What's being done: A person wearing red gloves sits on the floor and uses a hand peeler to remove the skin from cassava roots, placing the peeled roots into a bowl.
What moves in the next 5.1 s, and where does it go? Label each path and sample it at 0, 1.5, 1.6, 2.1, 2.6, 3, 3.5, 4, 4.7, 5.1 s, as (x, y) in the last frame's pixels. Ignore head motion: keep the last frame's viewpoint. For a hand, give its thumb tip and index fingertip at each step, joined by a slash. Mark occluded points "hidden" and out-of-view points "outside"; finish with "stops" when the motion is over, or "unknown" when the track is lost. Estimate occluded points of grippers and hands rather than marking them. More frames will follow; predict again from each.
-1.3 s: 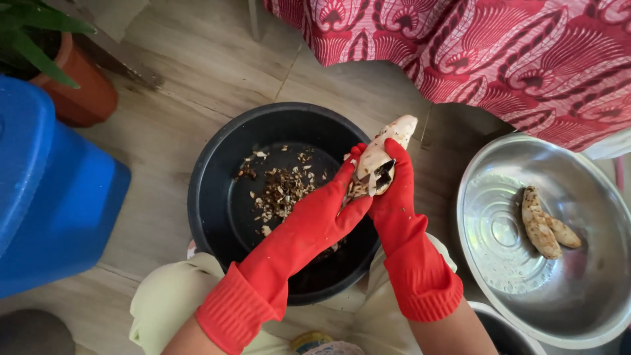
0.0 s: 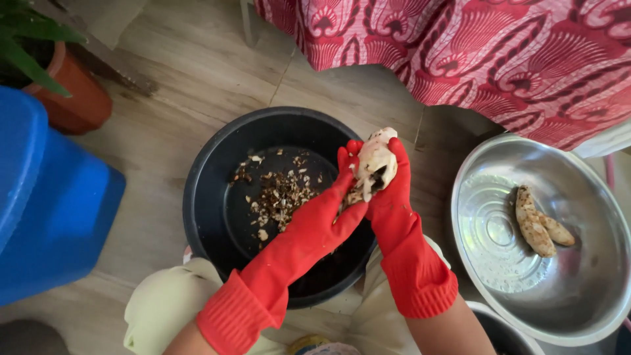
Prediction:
pale peeled cassava root: (375, 164) (351, 162) (345, 169) (335, 185) (337, 181) (338, 179) (333, 176) (319, 188) (342, 178) (349, 177)
yellow-handled knife: (357, 191) (299, 167) (316, 170) (299, 154) (317, 171) (322, 181) (314, 176) (290, 188) (325, 198) (331, 184)
left hand: (360, 204)/(355, 167) (312, 166)/(295, 148) (324, 171)/(314, 143) (311, 161)/(296, 140) (319, 181)/(308, 156) (324, 194)/(314, 169) (316, 184)/(302, 165) (313, 156)/(308, 161) (335, 210)/(326, 186) (339, 197)/(328, 178)
right hand: (392, 138)/(373, 138) (337, 174)/(347, 155) (327, 181)/(341, 155) (311, 205)/(330, 153) (312, 202)/(332, 154) (319, 199)/(337, 152) (330, 200)/(342, 155) (306, 202)/(327, 157) (328, 207)/(340, 160) (329, 205)/(335, 159)

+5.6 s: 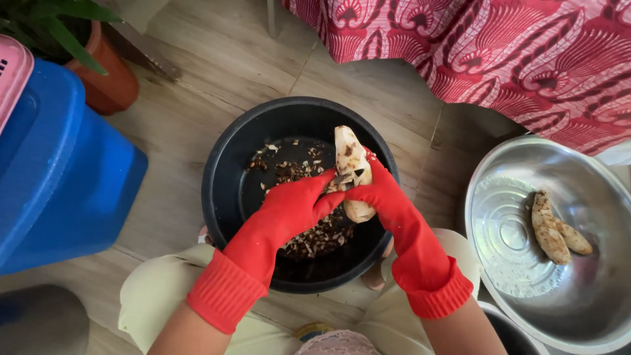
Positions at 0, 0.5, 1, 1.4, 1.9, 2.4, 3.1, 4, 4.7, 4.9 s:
pale peeled cassava root: (354, 173) (350, 176) (349, 179) (351, 175) (340, 175) (338, 176) (338, 180) (349, 204) (349, 195) (352, 199)
yellow-handled knife: (335, 184) (322, 153) (327, 160) (324, 160) (309, 145) (317, 150) (294, 176) (333, 183) (339, 215) (342, 207)
left hand: (343, 195)/(336, 174) (327, 162)/(321, 151) (340, 168)/(331, 153) (335, 173)/(325, 152) (322, 150)/(305, 135) (328, 156)/(317, 140) (299, 137)/(310, 156) (349, 197)/(332, 169) (351, 228)/(335, 196) (351, 216)/(332, 187)
right hand: (328, 190)/(347, 148) (325, 200)/(346, 151) (326, 199)/(349, 152) (325, 198)/(351, 149) (330, 208)/(348, 153) (332, 209)/(345, 156) (330, 193)/(340, 145) (358, 184)/(345, 169) (370, 182)/(359, 164) (371, 185)/(361, 165)

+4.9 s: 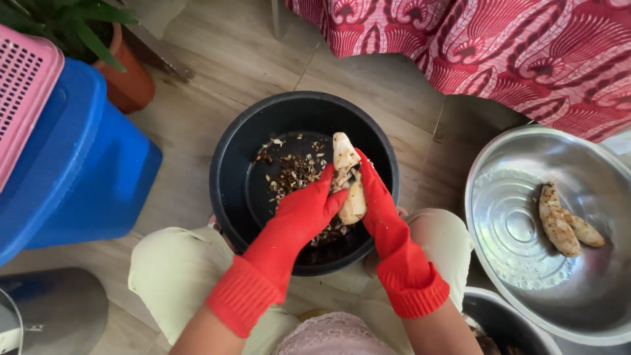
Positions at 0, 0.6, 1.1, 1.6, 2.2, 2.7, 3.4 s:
pale peeled cassava root: (349, 177) (346, 179) (342, 179) (346, 181) (337, 183) (337, 186) (327, 182)
yellow-handled knife: (338, 183) (327, 191) (322, 196) (326, 198) (321, 187) (321, 192) (320, 186)
left hand: (346, 189)/(330, 167) (333, 201)/(324, 186) (328, 208)/(321, 190) (331, 210)/(327, 184) (325, 200)/(319, 171) (323, 201)/(318, 175) (328, 195)/(315, 174)
right hand: (366, 163)/(357, 147) (354, 167)/(349, 150) (336, 170)/(340, 149) (341, 191)/(343, 171) (330, 188)/(343, 152) (319, 199)/(336, 156) (311, 208)/(329, 166)

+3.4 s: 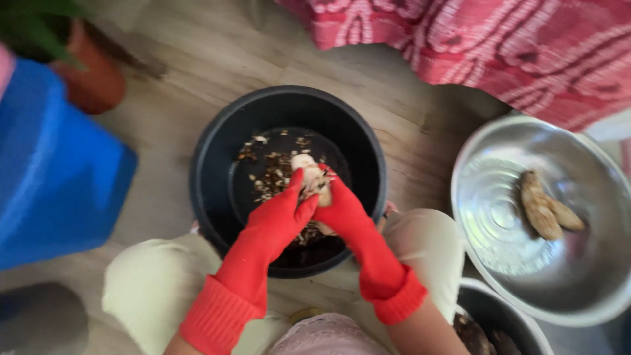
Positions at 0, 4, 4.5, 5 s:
pale peeled cassava root: (314, 184) (513, 174) stops
yellow-handled knife: (308, 187) (262, 278) (270, 274) (290, 241)
left hand: (316, 197)/(302, 174) (280, 239)/(268, 238) (288, 235)/(277, 233) (293, 205)/(284, 206)
right hand: (300, 209)/(317, 165) (526, 245)/(531, 248) unknown

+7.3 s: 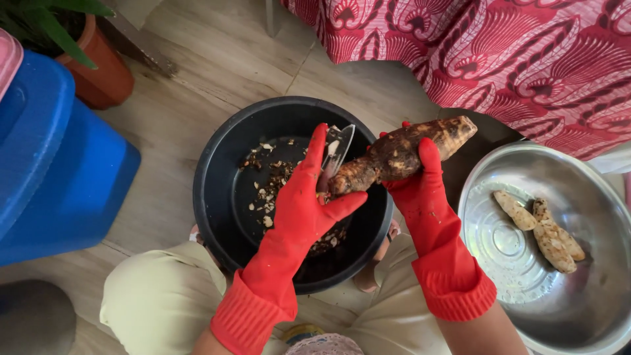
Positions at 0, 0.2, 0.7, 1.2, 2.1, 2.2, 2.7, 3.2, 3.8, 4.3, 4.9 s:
yellow-handled knife: (329, 170) (327, 163) (334, 163) (338, 187) (367, 169) (365, 170) (360, 182) (362, 184) (367, 175) (367, 173) (292, 154)
large brown unpeeled cassava root: (402, 155) (395, 156) (392, 158) (395, 160) (364, 195) (357, 198) (349, 210) (351, 208) (347, 201) (349, 198) (350, 193)
left hand: (360, 202)/(322, 132) (353, 187)/(314, 132) (338, 181)/(319, 150) (330, 201)/(324, 170) (390, 214)/(368, 121) (387, 221)/(369, 122) (372, 240)/(371, 135) (370, 227)/(370, 145) (363, 219)/(364, 140) (364, 202)/(364, 138) (296, 166)/(287, 142)
right hand: (427, 144)/(406, 126) (423, 140)/(407, 129) (407, 147)/(409, 136) (409, 149)/(412, 126) (351, 220)/(347, 180) (348, 233)/(344, 167) (345, 245)/(334, 192) (343, 238)/(334, 191) (343, 232)/(339, 178) (337, 223)/(337, 177) (335, 197)/(341, 162)

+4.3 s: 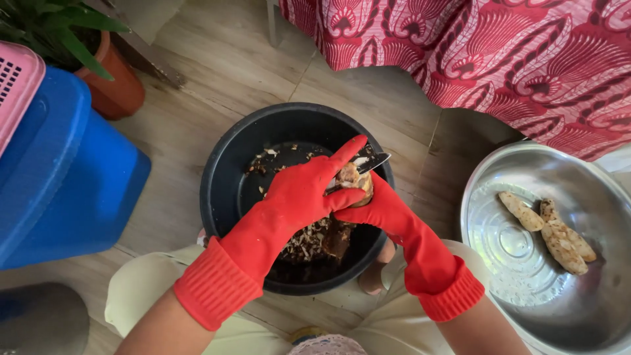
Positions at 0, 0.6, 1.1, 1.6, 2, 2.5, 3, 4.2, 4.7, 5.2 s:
yellow-handled knife: (361, 168) (293, 156) (295, 213) (296, 245) stops
large brown unpeeled cassava root: (350, 197) (350, 193) (380, 179) (390, 191) (390, 198) (380, 190) (376, 199) (357, 225) (359, 234) (362, 255)
metal hand peeler: hidden hidden hidden hidden (290, 203) (322, 151) (329, 157) (320, 191) (330, 218) (278, 170)
left hand: (362, 197)/(360, 137) (298, 167)/(290, 146) (293, 235)/(287, 231) (296, 221)/(280, 220) (298, 214)/(288, 209) (326, 167)/(328, 162) (323, 168)/(330, 159) (312, 173)/(307, 185) (332, 181)/(310, 185) (272, 144)/(248, 152)
right hand: (338, 221)/(338, 178) (336, 195)/(342, 163) (397, 153)/(373, 152) (408, 177)/(387, 178) (409, 180)/(385, 180) (394, 157)/(369, 170) (389, 169)/(350, 175) (363, 207)/(337, 221) (357, 201)/(327, 218) (364, 227)/(333, 212)

